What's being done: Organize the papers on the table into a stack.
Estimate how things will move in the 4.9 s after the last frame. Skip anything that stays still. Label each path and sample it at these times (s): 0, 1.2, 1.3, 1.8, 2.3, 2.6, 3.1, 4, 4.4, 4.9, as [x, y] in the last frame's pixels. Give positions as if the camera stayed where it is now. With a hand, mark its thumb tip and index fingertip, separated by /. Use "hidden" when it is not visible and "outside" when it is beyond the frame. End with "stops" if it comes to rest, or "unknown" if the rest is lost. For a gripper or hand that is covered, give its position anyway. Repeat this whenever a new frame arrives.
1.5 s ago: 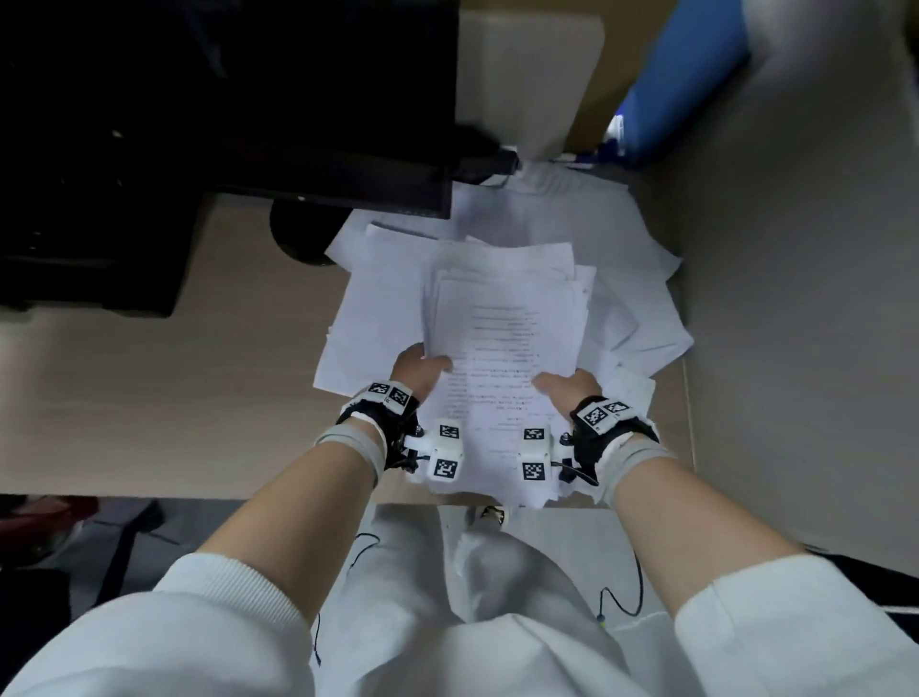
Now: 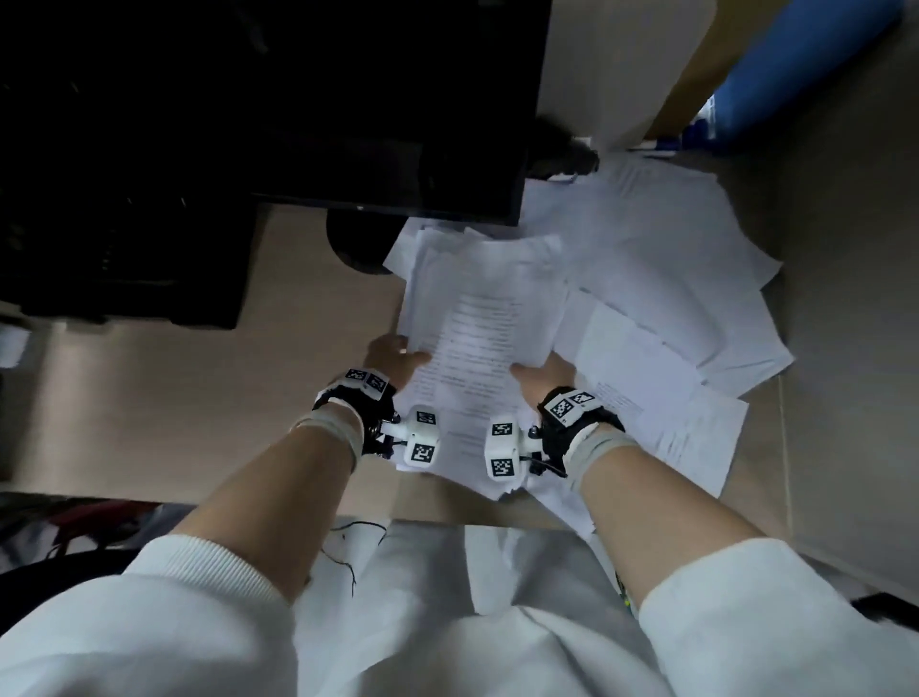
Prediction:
stack of white printed papers: [474, 356] [538, 362] [562, 367] [616, 404] [614, 404] [599, 394] [564, 375] [609, 382] [539, 361] [485, 358]
left hand: [431, 356]/[418, 351] [493, 350]/[475, 320] [509, 353]/[491, 321] [545, 377]/[517, 349] [553, 369]/[513, 341] [550, 365]/[504, 339] [504, 329]/[500, 348] [491, 296]/[484, 271] [449, 357]/[449, 358] [419, 291]/[433, 312]
right hand: [511, 366]/[526, 354] [563, 375]/[600, 381] [586, 385]/[636, 391] [635, 416]/[682, 458] [651, 428]/[695, 454] [642, 408]/[706, 442] [618, 386]/[649, 400] [690, 389]/[686, 377] [609, 347]/[604, 343] [549, 338]/[559, 335]

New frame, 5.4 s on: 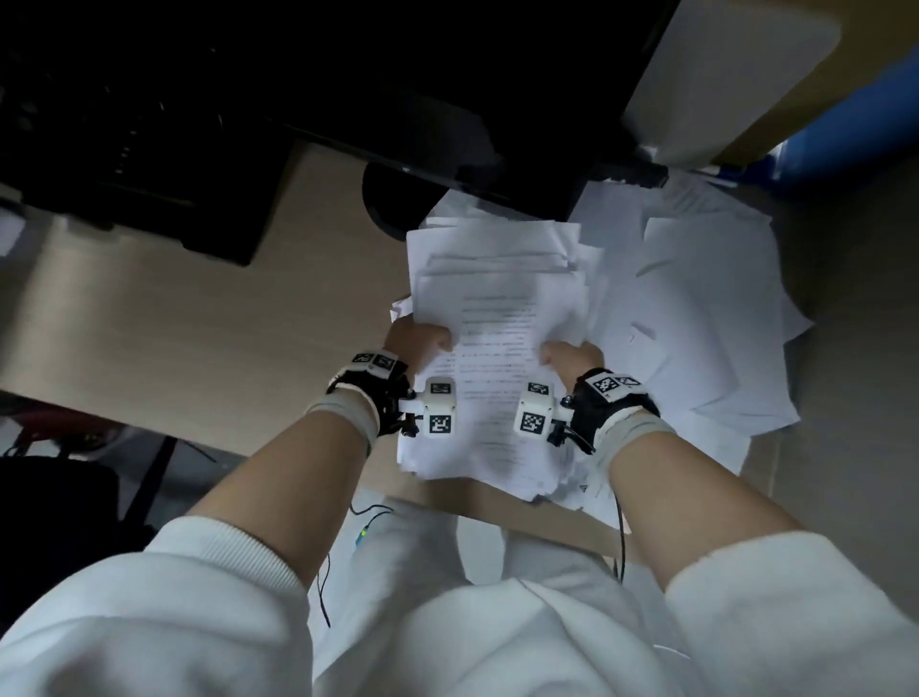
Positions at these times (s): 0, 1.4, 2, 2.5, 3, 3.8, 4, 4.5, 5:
stack of white printed papers: [495, 356] [503, 220] [501, 223] [500, 233] [505, 190] [471, 245] [472, 230] [390, 248] [228, 310]
left hand: [453, 346]/[447, 342] [425, 223]/[422, 218] [415, 72]/[383, 108] [423, 124]/[374, 122] [423, 191]/[412, 175] [419, 251]/[407, 251] [419, 249]/[408, 246] [338, 256]/[338, 270] [189, 392]/[112, 296]
right hand: [546, 360]/[573, 354] [560, 242]/[581, 229] [529, 261]/[537, 243] [532, 243]/[552, 225] [559, 199]/[571, 172] [517, 281]/[532, 270] [514, 266]/[529, 270] [447, 286]/[459, 280] [343, 329]/[330, 327]

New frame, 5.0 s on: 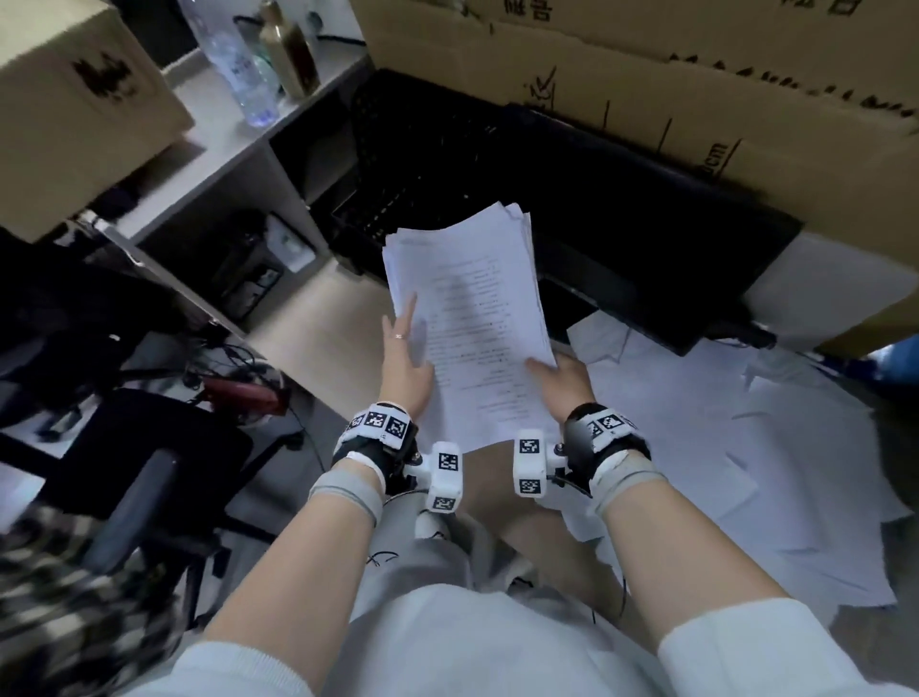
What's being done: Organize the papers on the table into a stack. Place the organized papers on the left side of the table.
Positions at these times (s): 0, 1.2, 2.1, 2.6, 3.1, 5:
stack of white printed papers: [471, 328] [328, 284] [299, 294] [278, 284] [286, 281] [243, 292]
sheet with printed table: hidden hidden [370, 294] [345, 299] hidden hidden
left hand: [427, 367]/[422, 300] [332, 294]/[343, 319] [305, 302]/[309, 320] [273, 295]/[279, 303] [279, 292]/[290, 298] [249, 301]/[250, 308]
right hand: [528, 362]/[520, 359] [338, 336]/[373, 294] [382, 310]/[371, 324] [341, 310]/[329, 321] [310, 301]/[310, 293] unknown

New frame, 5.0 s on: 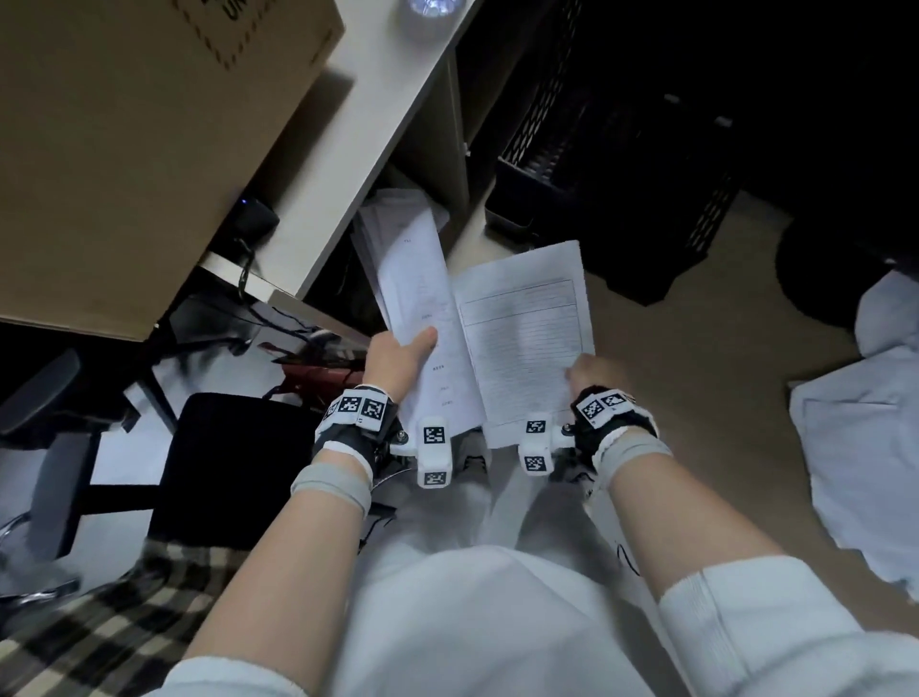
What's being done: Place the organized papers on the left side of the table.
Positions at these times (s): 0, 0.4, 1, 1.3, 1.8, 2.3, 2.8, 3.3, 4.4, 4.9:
stack of white printed papers: [416, 316] [417, 312] [416, 318] [399, 320] [415, 312] [403, 314] [500, 318] [592, 340] [624, 368] [590, 308]
sheet with printed table: hidden [525, 364] [564, 354] [559, 353] [520, 338] [500, 321] [463, 321] stops
left hand: [433, 332]/[428, 337] [431, 335]/[426, 340] [427, 342]/[422, 356] [414, 338]/[405, 349] [425, 333]/[422, 340] [412, 335]/[410, 342] [510, 313]/[520, 343] [614, 356]/[615, 366] [662, 389]/[640, 377] [594, 354]/[595, 357]

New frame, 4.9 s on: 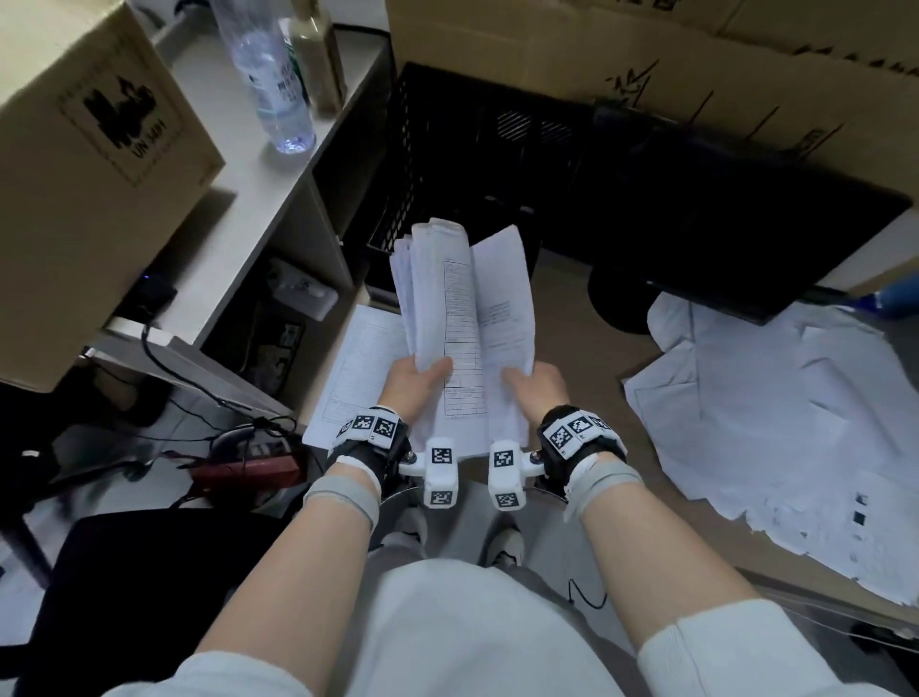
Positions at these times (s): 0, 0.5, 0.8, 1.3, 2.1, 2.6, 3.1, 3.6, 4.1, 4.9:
stack of white printed papers: [439, 331] [405, 324] [452, 320] [395, 324] [337, 356] [307, 330] [310, 327] [374, 340] [409, 364] [395, 361]
sheet with sparse text: [503, 328] [503, 328] [463, 310] [470, 341] [453, 379] [403, 379] [390, 369] [337, 354] stops
left hand: [449, 364]/[451, 367] [414, 344]/[415, 350] [464, 331]/[472, 341] [429, 356]/[432, 360] [345, 368]/[341, 400] [305, 352]/[287, 379] [308, 348]/[286, 371] [367, 345]/[374, 377] [413, 374]/[413, 392] [387, 369]/[387, 376]
right hand: [506, 372]/[501, 379] [552, 367]/[543, 382] [465, 358]/[474, 332] [516, 378]/[558, 391] [510, 407]/[532, 406] [449, 410]/[465, 406] [401, 392]/[421, 403] [395, 362]/[404, 342] [403, 406]/[438, 369] [494, 403]/[493, 412]

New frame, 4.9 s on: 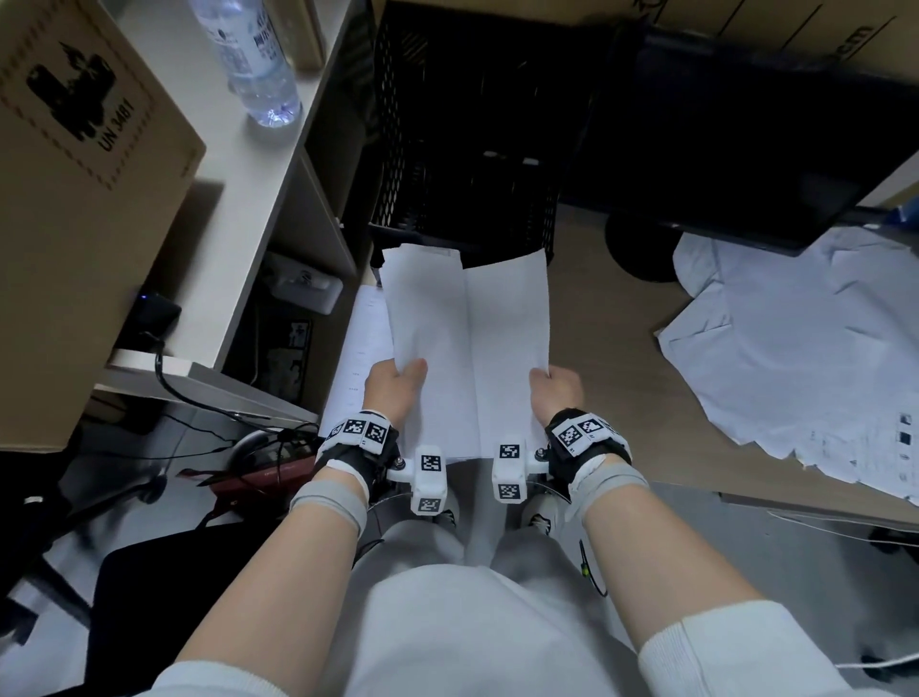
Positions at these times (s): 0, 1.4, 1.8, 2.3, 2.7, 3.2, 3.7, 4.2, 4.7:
stack of white printed papers: [428, 349] [446, 318] [460, 322] [442, 301] [428, 304] [400, 320] [368, 313] [347, 295] [327, 302]
sheet with dense printed table: [510, 352] [524, 322] [504, 349] [481, 332] [480, 350] [435, 365] [426, 362] [467, 370] [416, 363]
left hand: [421, 360]/[420, 367] [458, 341]/[454, 351] [483, 342]/[482, 347] [452, 343]/[454, 336] [432, 358]/[435, 351] [397, 377]/[403, 364] [371, 375]/[374, 366] [349, 343]/[339, 351] [327, 345]/[323, 348]
right hand: [539, 379]/[543, 389] [552, 344]/[539, 333] [507, 375]/[485, 344] [515, 366]/[563, 348] [508, 391]/[530, 373] [474, 402]/[491, 391] [462, 383]/[465, 378] [503, 388]/[501, 396] [442, 368]/[442, 381]

